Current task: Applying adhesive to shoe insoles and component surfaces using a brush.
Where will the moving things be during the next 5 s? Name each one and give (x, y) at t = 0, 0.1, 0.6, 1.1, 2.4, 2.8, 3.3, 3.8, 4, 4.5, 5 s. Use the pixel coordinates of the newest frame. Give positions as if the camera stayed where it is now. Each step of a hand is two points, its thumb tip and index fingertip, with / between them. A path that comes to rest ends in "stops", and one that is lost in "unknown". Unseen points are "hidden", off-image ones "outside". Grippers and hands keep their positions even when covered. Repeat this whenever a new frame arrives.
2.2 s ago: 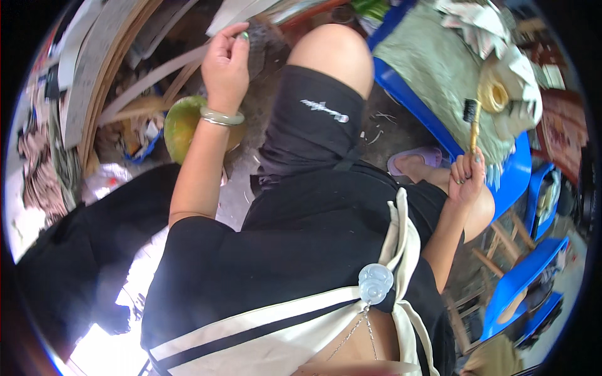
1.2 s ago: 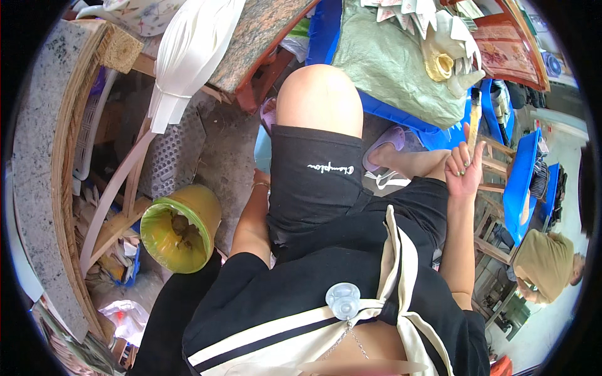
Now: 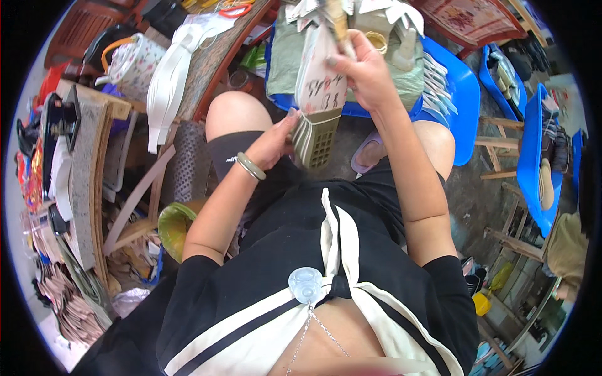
glue brush with yellowish handle: (339, 23) (323, 32) (327, 62) (325, 80) (354, 57) outside (397, 23) (421, 66) (424, 72) (408, 64) (399, 60)
stack of light blue insoles: (318, 102) (319, 100) (291, 120) (292, 112) (192, 77) (230, 104) (280, 79) (306, 78) (304, 74) (298, 48) (292, 49)
thin rubber band: (320, 119) (322, 120) (301, 108) (302, 103) hidden hidden hidden hidden hidden hidden hidden
left hand: (293, 112)/(310, 119) (292, 111)/(310, 126) (284, 108)/(304, 110) (281, 99)/(302, 101) (205, 83)/(188, 76) (224, 103)/(222, 92) (280, 76)/(268, 64) (306, 75)/(291, 57) (305, 75)/(304, 54) (291, 74)/(281, 43) (277, 76)/(274, 46)
right hand: (327, 59)/(332, 41) (323, 73)/(331, 51) (332, 90)/(323, 79) (320, 104)/(316, 97) (339, 78)/(339, 78) (232, 1)/outside (392, 38)/(387, 34) (417, 80)/(409, 73) (423, 86)/(414, 78) (417, 82)/(411, 80) (410, 78)/(407, 74)

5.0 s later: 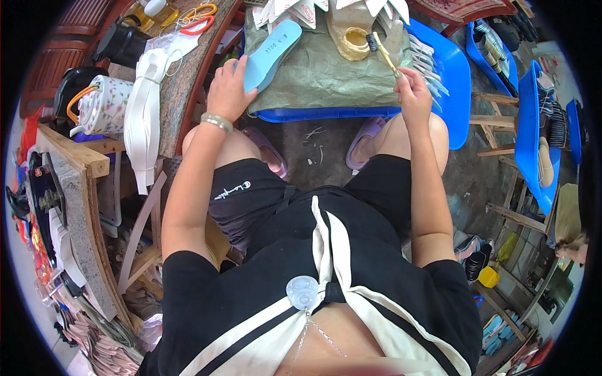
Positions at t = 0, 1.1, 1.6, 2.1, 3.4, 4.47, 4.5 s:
glue brush with yellowish handle: (387, 56) (371, 55) (335, 103) (351, 70) (351, 73) (371, 42) (370, 40)
stack of light blue insoles: (266, 58) (261, 69) stops
light blue insole with white and olive underside: hidden (306, 96) (300, 100) (303, 99) (301, 94) (286, 80) (286, 79)
left hand: (255, 91)/(245, 59) (285, 126)/(292, 120) (278, 127)/(283, 123) (280, 125)/(282, 120) stops
right hand: (400, 75)/(397, 71) (383, 69)/(387, 68) (353, 115)/(352, 110) (364, 78)/(364, 76) (366, 86)/(366, 85) (384, 50)/(386, 47) (383, 48)/(385, 46)

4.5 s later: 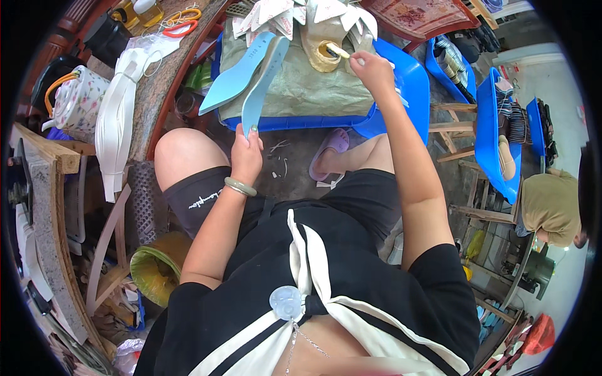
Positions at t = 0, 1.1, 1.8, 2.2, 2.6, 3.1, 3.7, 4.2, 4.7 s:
glue brush with yellowish handle: (341, 53) (321, 125) (371, 84) (386, 95) (369, 115) (369, 92) (348, 124) (372, 111) (388, 129)
light blue insole with white and olive underside: (262, 86) (286, 95) (309, 115) (335, 127) (352, 124) (333, 119) (321, 95) (334, 11) outside
left hand: (255, 129)/(253, 129) (275, 124)/(279, 130) (283, 147)/(287, 142) (301, 151)/(307, 146) (322, 145)/(326, 139) (307, 140)/(308, 134) (297, 122)/(301, 124) (304, 38)/(298, 28) outside
right hand: (353, 60)/(355, 58) (343, 137)/(341, 132) (390, 97)/(390, 93) (408, 107)/(406, 103) (393, 129)/(391, 126) (384, 109)/(385, 104) (368, 140)/(369, 137) (383, 136)/(382, 131) (397, 151)/(397, 147)

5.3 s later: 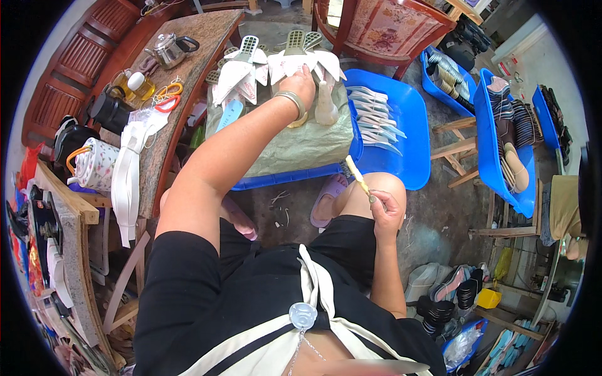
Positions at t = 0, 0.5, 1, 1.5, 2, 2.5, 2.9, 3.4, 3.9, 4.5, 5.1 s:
glue brush with yellowish handle: (358, 177) (326, 139) (300, 105) (305, 115) (274, 189) (292, 140) (276, 165) (291, 134) (288, 150) (277, 150) (264, 177)
light blue insole with white and olive underside: (294, 60) (279, 64) hidden hidden hidden hidden hidden hidden hidden hidden hidden
light blue insole with white and olive underside: hidden (224, 131) (222, 135) (233, 161) (251, 175) (253, 173) (255, 174) (259, 171) (251, 169) stops
left hand: (308, 87)/(301, 68) (224, 162)/(209, 140) (206, 168)/(203, 153) (218, 186)/(225, 182) (240, 200)/(248, 196) (240, 198)/(246, 196) (243, 198)/(246, 196) (243, 198)/(244, 196) (238, 195)/(244, 192) (242, 196)/(245, 197) (245, 196)/(247, 193)
right hand: (371, 198)/(370, 194) (342, 153)/(342, 147) (310, 107)/(312, 106) (316, 128)/(320, 126) (294, 195)/(291, 191) (304, 148)/(305, 145) (292, 167)/(292, 163) (302, 139)/(304, 136) (301, 161)/(301, 160) (289, 157)/(289, 152) (281, 186)/(280, 181)

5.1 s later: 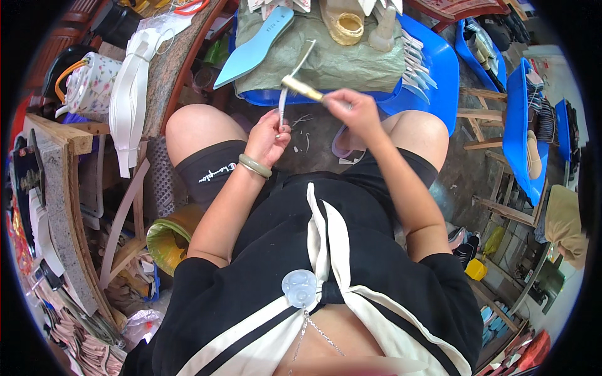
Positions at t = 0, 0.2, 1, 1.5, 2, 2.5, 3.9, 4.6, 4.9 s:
glue brush with yellowish handle: (309, 92) (317, 107) (357, 97) (366, 90) (361, 91) (357, 92) (359, 32) (334, 62) (356, 38)
light blue insole with white and olive underside: (286, 86) (295, 80) (275, 74) (289, 74) (293, 73) (297, 75) (281, 38) (283, 54) (288, 58)
left hand: (278, 113)/(279, 110) (275, 110)/(279, 114) (273, 114)/(271, 116) (280, 111)/(282, 114) (282, 112)/(286, 114) (278, 111)/(283, 117) (264, 70)/(269, 73) (263, 81)/(270, 78) (260, 88)/(268, 88)
right hand: (329, 105)/(326, 99) (336, 119)/(333, 115) (374, 118)/(370, 112) (381, 110)/(377, 106) (375, 110)/(370, 108) (371, 108)/(365, 107) (371, 41)/(372, 40) (356, 80)/(355, 74) (376, 55)/(376, 49)

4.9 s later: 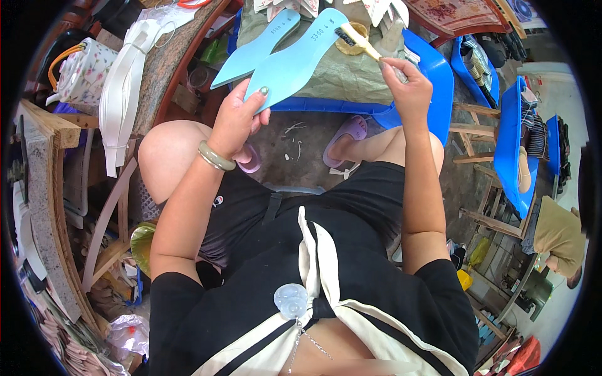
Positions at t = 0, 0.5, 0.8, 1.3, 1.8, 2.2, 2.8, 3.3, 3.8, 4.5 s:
glue brush with yellowish handle: (367, 47) (357, 44) (320, 70) (353, 48) (345, 82) (351, 105) (362, 99) (372, 94) stops
light blue insole with white and olive underside: (296, 60) (301, 75) (300, 75) (300, 81) (302, 69) (308, 15) outside outside outside outside
left hand: (264, 89)/(272, 89) (270, 98)/(276, 95) (272, 98)/(276, 96) (268, 102)/(274, 100) (269, 92)/(275, 90) (283, 46)/(282, 44) outside outside outside outside
right hand: (385, 66)/(385, 60) (384, 55)/(382, 50) (346, 83)/(344, 78) (369, 63)/(369, 58) (363, 100)/(363, 94) (368, 121)/(364, 117) unknown

